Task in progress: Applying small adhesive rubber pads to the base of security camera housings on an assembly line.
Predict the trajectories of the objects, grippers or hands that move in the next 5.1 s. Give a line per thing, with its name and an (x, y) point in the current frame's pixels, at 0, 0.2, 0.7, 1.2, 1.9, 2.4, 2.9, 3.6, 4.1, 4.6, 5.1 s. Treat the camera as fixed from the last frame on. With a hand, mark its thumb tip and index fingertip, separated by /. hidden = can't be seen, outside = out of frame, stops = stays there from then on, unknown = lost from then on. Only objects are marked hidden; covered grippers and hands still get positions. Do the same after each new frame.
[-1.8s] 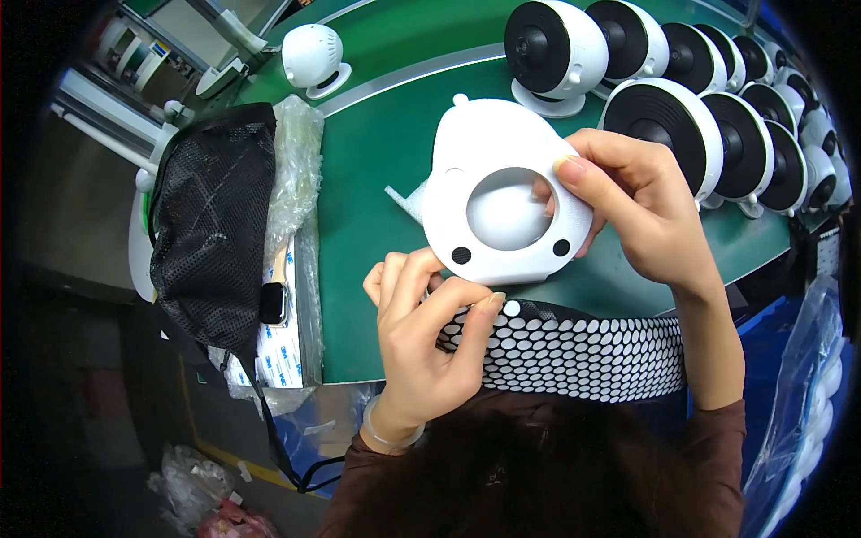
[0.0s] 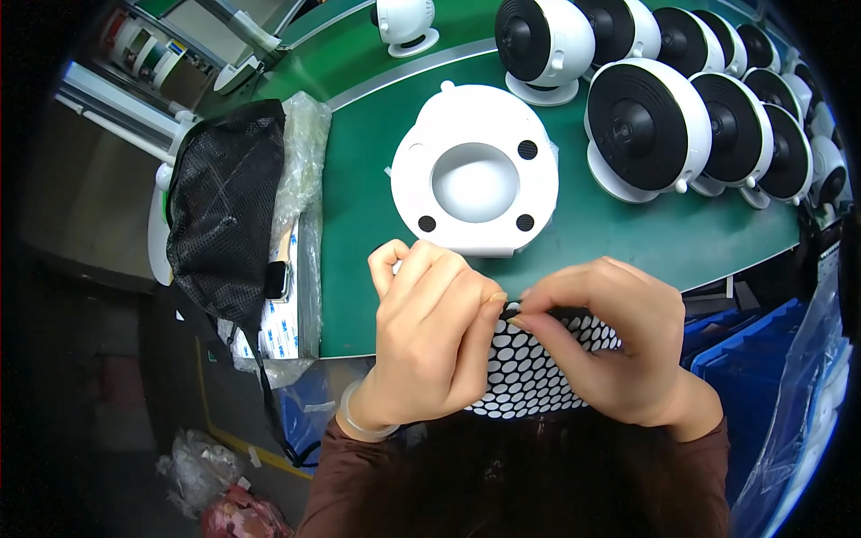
white security camera housing: (474, 169) (474, 169) (474, 169) (474, 169) (474, 165) (468, 167) (357, 54) (389, 23) (439, 3) stops
black sheet of adhesive pads with white dots: (527, 366) (525, 368) (512, 368) (498, 364) (523, 328) (514, 333) (500, 348) (476, 325) (390, 323) (471, 380) (510, 376)
small black rubber pad: (511, 309) (507, 312) (495, 309) (481, 245) (457, 155) (455, 152) hidden hidden hidden hidden hidden
left hand: (487, 300)/(490, 309) (482, 300)/(484, 309) (475, 293)/(474, 303) (447, 295)/(449, 294) (473, 259)/(468, 258) (465, 260)/(460, 260) (415, 288)/(416, 297) (419, 277)/(420, 282) (298, 294)/(293, 300) (382, 340)/(365, 329) (425, 334)/(415, 320)
right hand: (535, 321)/(538, 304) (532, 325)/(534, 305) (519, 316)/(526, 310) (520, 307)/(504, 298) (478, 142)/(485, 134) (468, 151)/(446, 94) (343, 52)/(344, 39) (435, 55)/(422, 50) (385, 274)/(410, 269) (485, 350)/(463, 311) (496, 334)/(500, 319)

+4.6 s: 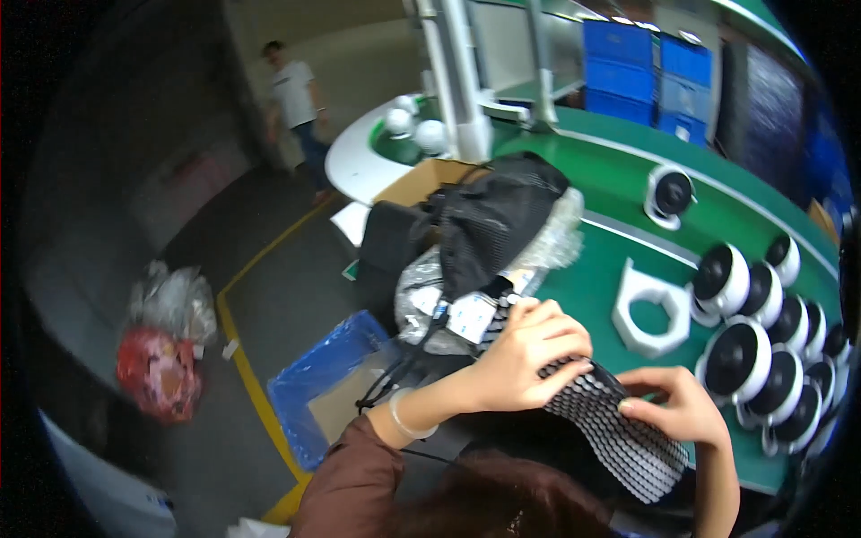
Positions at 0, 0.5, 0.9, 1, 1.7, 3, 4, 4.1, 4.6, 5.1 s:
black sheet of adhesive pads with white dots: (603, 420) (617, 432) (612, 434) (604, 439) (600, 418) (629, 409) (632, 422) (619, 426) (639, 375) (641, 410)
left hand: (583, 368)/(582, 356) (597, 382)/(601, 371) (601, 402)/(605, 396) (602, 402)/(604, 399) (585, 366)/(583, 363) (623, 408)/(625, 392) (622, 350)/(599, 356) (628, 363)/(602, 367) (638, 344)/(646, 288) (649, 392)/(670, 361)
right hand: (620, 408)/(614, 386) (626, 405)/(626, 402) (623, 412)/(626, 404) (622, 415)/(621, 407) (633, 424)/(634, 420) (660, 442)/(672, 415) (690, 470)/(694, 463) (669, 490)/(677, 475) (659, 406)/(662, 395) (651, 418)/(662, 398)

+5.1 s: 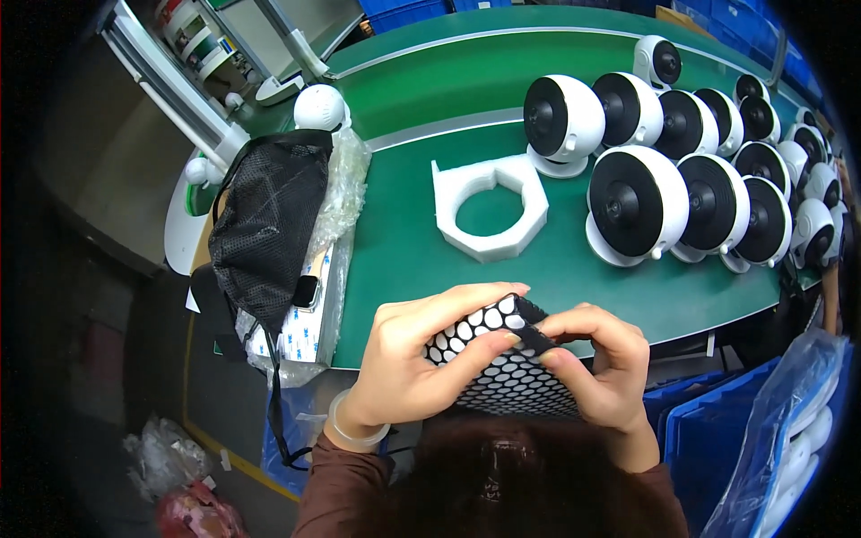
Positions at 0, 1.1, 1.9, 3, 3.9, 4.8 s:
white security camera housing: (320, 110) (320, 110) (380, 82) (465, 211) (485, 211) (485, 211)
black sheet of adhesive pads with white dots: (509, 363) (460, 384) (427, 358) (473, 386) (479, 368) (495, 377)
small black rubber pad: hidden hidden hidden hidden (488, 326) (504, 334)
left hand: (505, 337)/(514, 283) (443, 317)/(442, 326) (419, 328)/(411, 330) (461, 320)/(453, 321) (475, 314)/(472, 317) (492, 316)/(488, 320)
right hand: (536, 360)/(536, 329) (492, 268)/(493, 259) (387, 115)/(388, 61) (481, 225)/(447, 148) (505, 337)/(507, 318) (519, 336)/(528, 326)

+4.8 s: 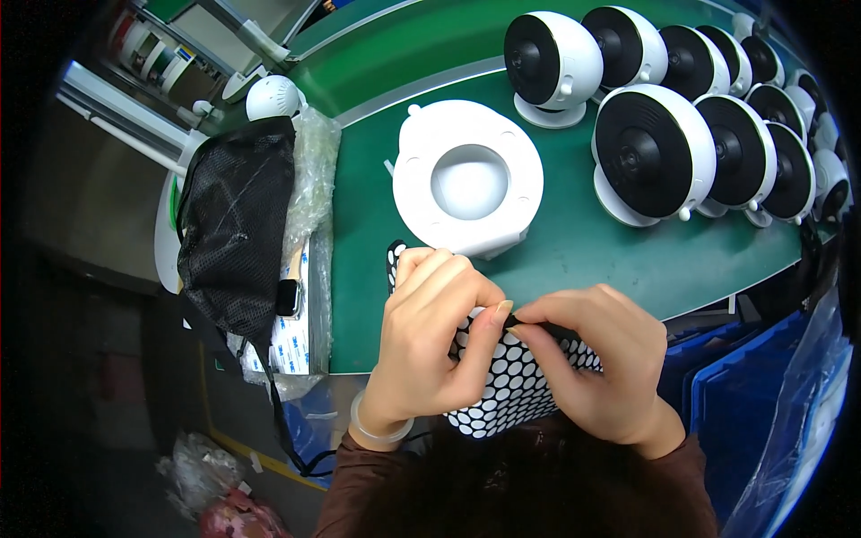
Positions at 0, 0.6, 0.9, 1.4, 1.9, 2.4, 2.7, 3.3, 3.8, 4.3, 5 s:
black sheet of adhesive pads with white dots: (504, 381) (473, 374) (483, 349) (476, 341) (484, 342) (481, 368) (493, 375) (498, 376) (512, 352) (519, 335) (494, 349)
small black rubber pad: (511, 321) (496, 351) (460, 240) (462, 236) (458, 236) (435, 233) stops
small black rubber pad: hidden hidden hidden hidden hidden hidden (494, 332) (504, 317) (545, 249) (526, 209) (521, 207)
left hand: (494, 306)/(490, 313) (460, 306)/(454, 312) (455, 264)/(445, 243) (464, 259)/(448, 237) (457, 264)/(441, 246) (467, 331)/(459, 324) (473, 327)/(476, 325) (487, 309)/(485, 311) (455, 291)/(454, 291) (468, 274)/(463, 276) (454, 324)/(456, 316)
right hand: (529, 327)/(539, 317) (517, 348)/(518, 345) (484, 233)/(481, 221) (476, 228)/(476, 215) (469, 217)/(475, 165) (514, 344)/(508, 328) (517, 337)/(522, 321) (527, 330)/(529, 315) (570, 246)/(575, 237) (541, 203)/(542, 198) (531, 330)/(532, 312)

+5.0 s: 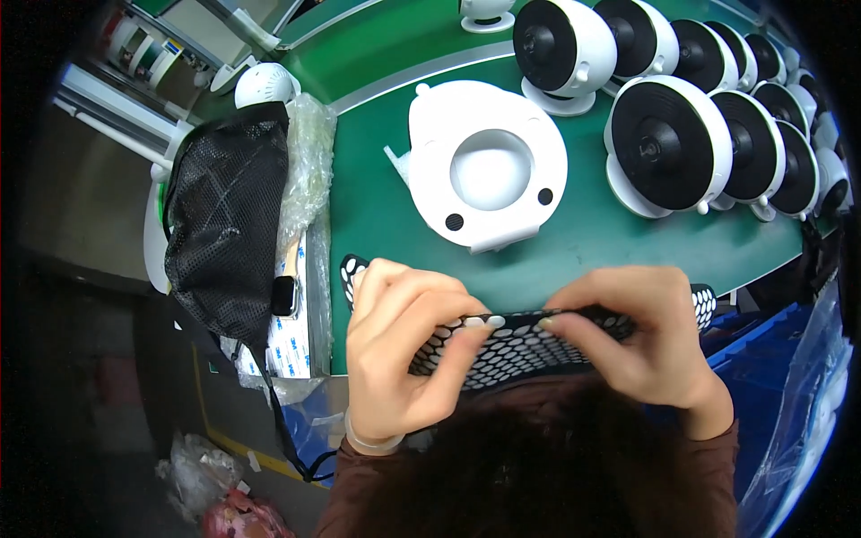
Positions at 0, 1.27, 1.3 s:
black sheet of adhesive pads with white dots: (518, 350) (510, 371) (507, 367)
left hand: (473, 323)/(477, 315) (487, 301)/(484, 307) (485, 295)/(481, 302)
right hand: (556, 328)/(557, 309) (550, 331)/(546, 321) (551, 332)/(545, 326)

